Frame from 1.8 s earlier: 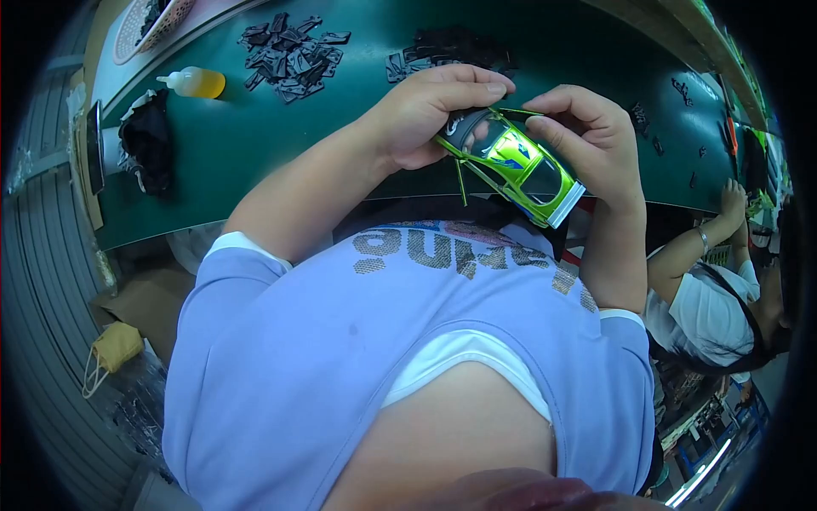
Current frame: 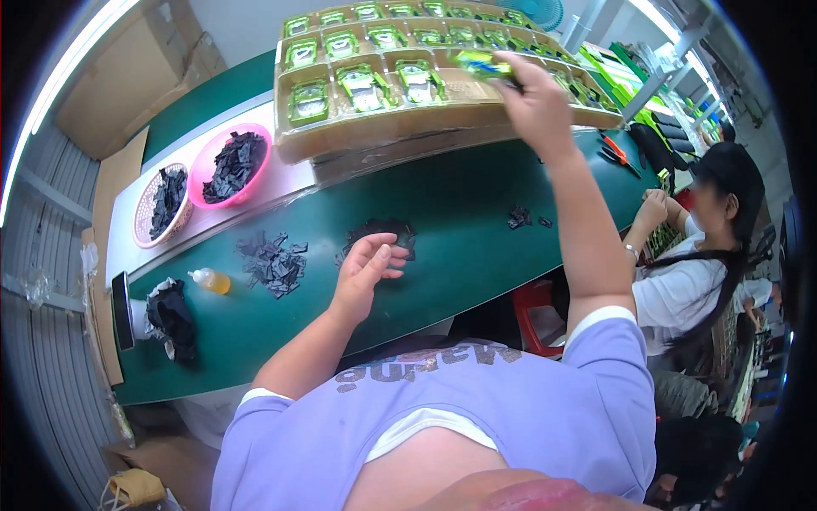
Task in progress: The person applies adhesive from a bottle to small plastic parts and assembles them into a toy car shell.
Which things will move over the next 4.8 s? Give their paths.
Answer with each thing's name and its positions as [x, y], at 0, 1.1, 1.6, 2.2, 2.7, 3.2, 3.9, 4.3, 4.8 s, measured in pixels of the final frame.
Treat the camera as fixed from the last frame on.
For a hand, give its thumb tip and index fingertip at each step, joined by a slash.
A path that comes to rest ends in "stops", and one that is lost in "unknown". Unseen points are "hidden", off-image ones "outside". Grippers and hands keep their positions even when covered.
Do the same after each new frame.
green toy car shell: [485, 65] [462, 76] hidden hidden hidden hidden hidden hidden hidden
green toy car shell: hidden [504, 81] [513, 112] [527, 170] [425, 285] [425, 282] [416, 288] stops
small black plastic part: [509, 230] [509, 230] [509, 230] [509, 230] [509, 230] [543, 214] [393, 286] stops
left hand: [383, 247]/[394, 237] [387, 246]/[398, 245] [387, 248]/[397, 248] [419, 290]/[403, 247] [409, 304]/[421, 263] [403, 280]/[406, 264] stops
right hand: [498, 80]/[500, 54] [517, 68]/[524, 64] [509, 92]/[521, 87] [568, 166]/[531, 156] [524, 220]/[526, 212] [560, 205]/[560, 201] [430, 275]/[428, 270] stops

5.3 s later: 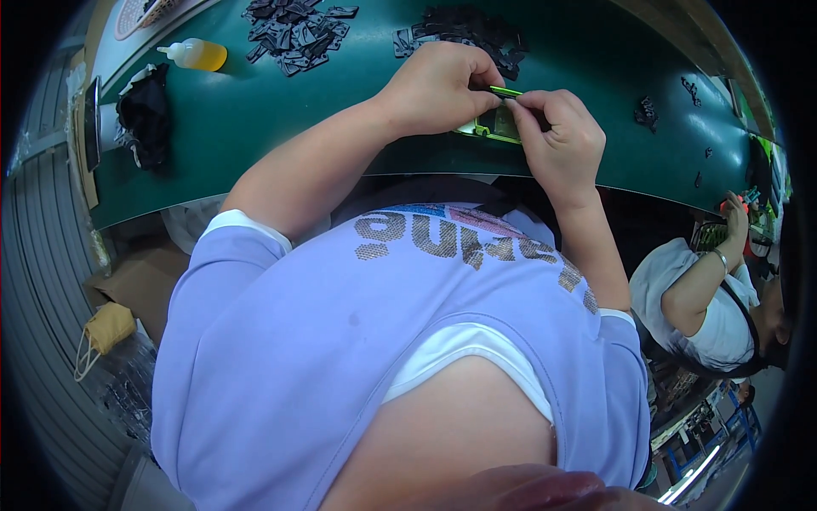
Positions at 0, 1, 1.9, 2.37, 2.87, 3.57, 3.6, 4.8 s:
green toy car shell: [493, 118] [497, 122] [497, 118] [509, 113] [507, 118] stops
small black plastic part: hidden hidden hidden hidden [676, 82] [502, 130] [501, 130] hidden
left hand: [490, 100]/[491, 87] [492, 100]/[496, 88] [486, 101]/[487, 91] [485, 103]/[491, 80] [472, 137]/[510, 89] [482, 127]/[523, 90] [483, 128]/[524, 92] [485, 144]/[496, 135]
right hand: [519, 104]/[527, 104] [521, 108]/[526, 103] [519, 106]/[525, 106] [580, 71]/[577, 67] [682, 82]/[684, 80] [528, 136]/[525, 129] [526, 137]/[522, 129] [528, 159]/[520, 150]

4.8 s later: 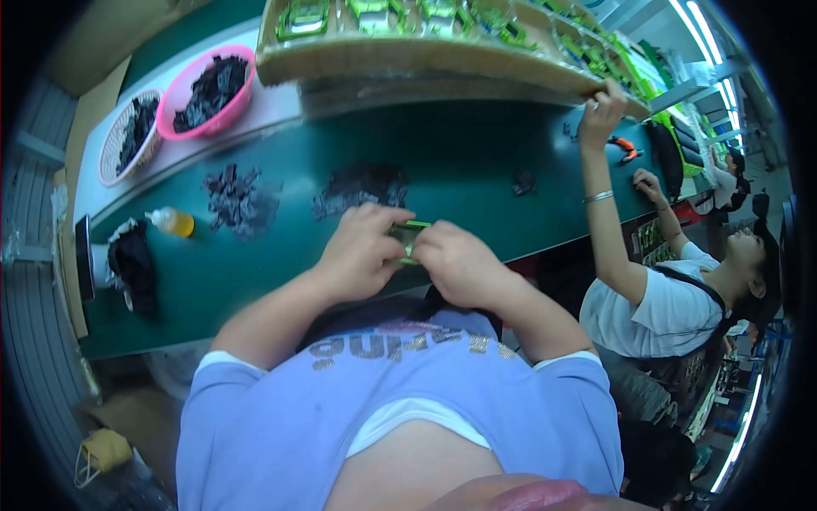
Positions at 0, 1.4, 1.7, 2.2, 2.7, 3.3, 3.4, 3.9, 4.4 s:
green toy car shell: [411, 241] [423, 264] [423, 265] [393, 189] [403, 200] [388, 188] stops
left hand: [396, 265]/[402, 255] [397, 209]/[418, 210] [402, 211]/[418, 210] [347, 164]/[367, 162] [349, 169]/[366, 164] [339, 166]/[349, 166] [338, 164]/[352, 168] [343, 169]/[352, 170] [342, 170]/[358, 168]
right hand: [433, 265]/[425, 260] [434, 225]/[433, 217] [422, 229]/[417, 222] [447, 233]/[445, 229] [399, 227]/[380, 234] [393, 236]/[396, 223] [397, 237]/[401, 225] [396, 237]/[401, 233] [387, 235]/[392, 231]

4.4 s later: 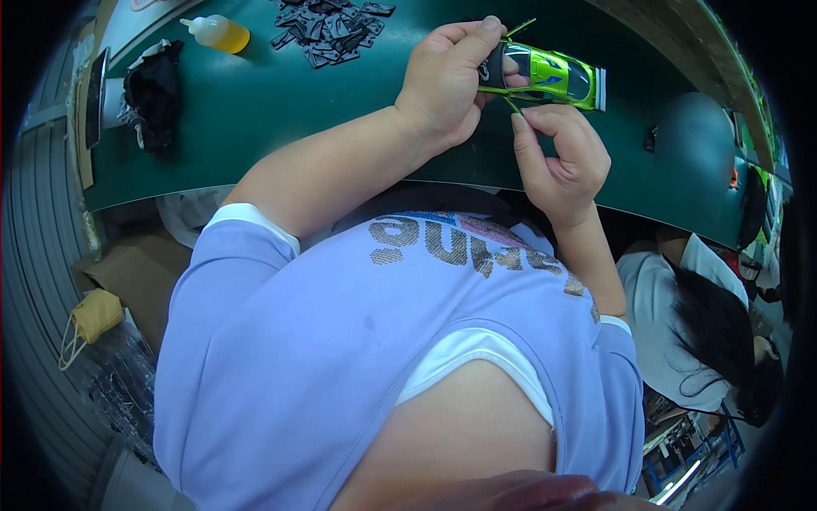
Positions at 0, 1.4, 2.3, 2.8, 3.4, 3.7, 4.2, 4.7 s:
green toy car shell: [541, 75] [548, 105] [519, 112] [505, 119] [525, 104] [638, 94] hidden hidden
left hand: [488, 23]/[504, 30] [514, 39]/[524, 49] [513, 61]/[518, 65] [505, 70]/[508, 65] [490, 41]/[498, 42] [513, 66]/[515, 10] [526, 80]/[530, 50] [537, 91]/[533, 64]
right hand: [519, 121]/[530, 120] [550, 131]/[585, 70] [523, 156]/[554, 72] [510, 143]/[540, 91] [546, 131]/[585, 85] [673, 158]/[678, 126] unknown

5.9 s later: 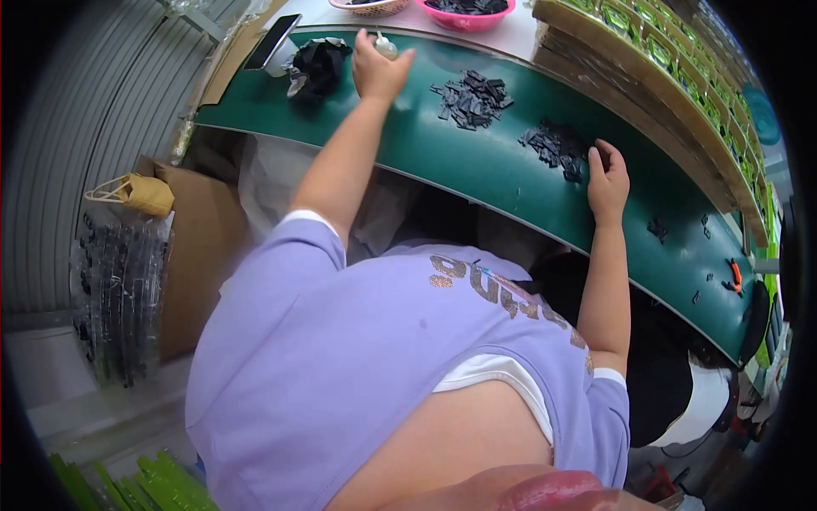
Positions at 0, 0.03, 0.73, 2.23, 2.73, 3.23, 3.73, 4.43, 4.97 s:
squeeze bottle of yellow adhesive: [386, 49] [384, 49] [646, 217] [623, 222] [616, 211] [621, 155] [613, 118] [615, 138] [603, 135]
small black plastic part: hidden hidden hidden hidden hidden [538, 125] [542, 126] [553, 153] [553, 162]
left hand: [411, 50]/[370, 32] [408, 50]/[373, 34] [586, 180]/[588, 137] [582, 163]/[580, 140] [584, 133]/[578, 124] [546, 128]/[549, 112] [547, 130]/[555, 131] [554, 150]/[560, 157] [553, 158]/[553, 159]
right hand: [594, 152]/[600, 144] [594, 151]/[599, 143] [620, 208]/[636, 198] [623, 223]/[610, 213] [622, 213]/[602, 204] [630, 169]/[633, 150] [636, 127]/[612, 110] [598, 142]/[608, 124] [591, 139]/[599, 124]

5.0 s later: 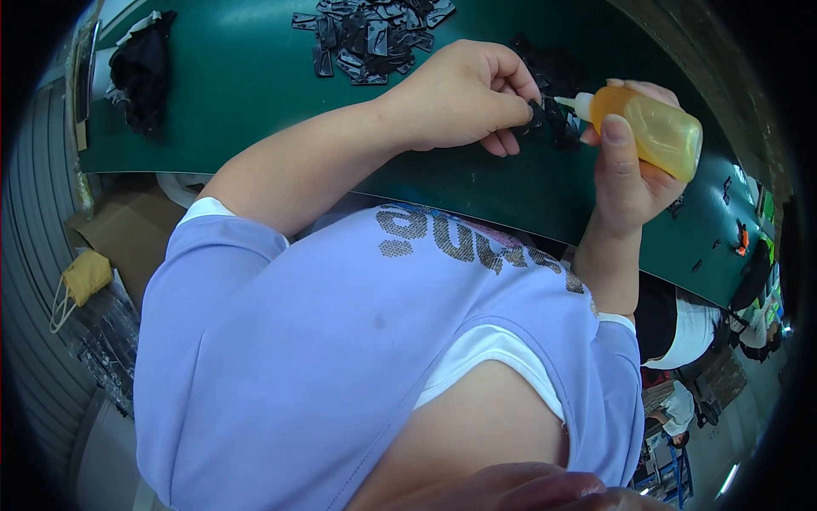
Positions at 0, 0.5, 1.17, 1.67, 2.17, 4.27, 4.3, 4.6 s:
squeeze bottle of yellow adhesive: [642, 129] [643, 137] [636, 140] [633, 140] [632, 140] [699, 224] [698, 232] [676, 256]
small black plastic part: [532, 114] [534, 112] [533, 115] [533, 116] hidden [565, 174] stops
right hand: [614, 120]/[633, 89] [613, 125]/[636, 107] [601, 128]/[622, 111] [599, 129]/[618, 112] [597, 130]/[620, 109] [708, 232]/[703, 213] [704, 240]/[700, 222] [680, 260]/[679, 245]

